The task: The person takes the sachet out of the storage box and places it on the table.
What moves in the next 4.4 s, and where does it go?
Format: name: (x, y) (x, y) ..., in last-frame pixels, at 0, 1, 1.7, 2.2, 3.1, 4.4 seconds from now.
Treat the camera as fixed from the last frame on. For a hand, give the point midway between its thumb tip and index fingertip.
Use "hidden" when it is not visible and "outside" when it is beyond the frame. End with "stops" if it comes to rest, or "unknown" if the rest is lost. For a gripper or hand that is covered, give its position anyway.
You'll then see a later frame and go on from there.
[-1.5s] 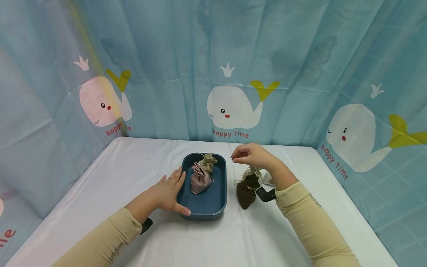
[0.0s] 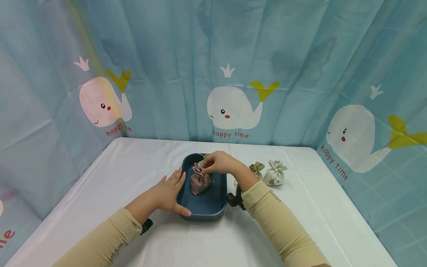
pink drawstring sachet: (199, 181) (199, 181) (200, 180) (204, 180) (209, 172) (245, 159)
right hand: (197, 172) (198, 177) (200, 170) (204, 168) (212, 159) (251, 146)

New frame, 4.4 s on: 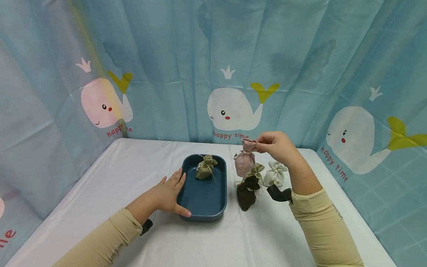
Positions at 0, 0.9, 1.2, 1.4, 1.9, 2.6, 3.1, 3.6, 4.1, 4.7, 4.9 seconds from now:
pink drawstring sachet: (245, 159) (270, 169) (271, 175) (272, 179) (269, 188) (265, 192) (265, 192) (267, 186) stops
right hand: (251, 147) (278, 157) (279, 164) (279, 168) (275, 177) (269, 182) (268, 182) (270, 176) (255, 166) (220, 160) (213, 160)

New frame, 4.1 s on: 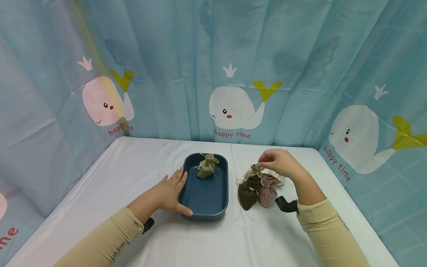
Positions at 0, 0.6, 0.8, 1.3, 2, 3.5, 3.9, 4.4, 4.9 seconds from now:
khaki drawstring sachet: (207, 168) (207, 168) (207, 168) (207, 168) (207, 168) (205, 167) (208, 170) (212, 163) (225, 160)
right hand: (256, 166) (221, 159) (214, 159) (211, 154) (210, 155) (209, 162) (209, 160) (216, 154) (229, 149)

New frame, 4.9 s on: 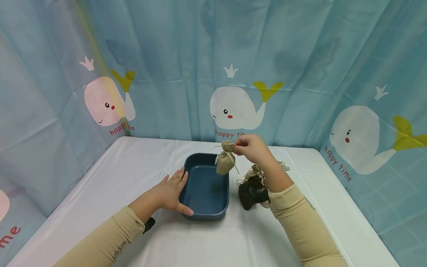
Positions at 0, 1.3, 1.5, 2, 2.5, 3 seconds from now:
khaki drawstring sachet: (225, 160) (286, 167) (292, 172) (294, 184) (288, 191) (286, 194)
right hand: (230, 149) (294, 156) (301, 161) (301, 175) (295, 181) (291, 186)

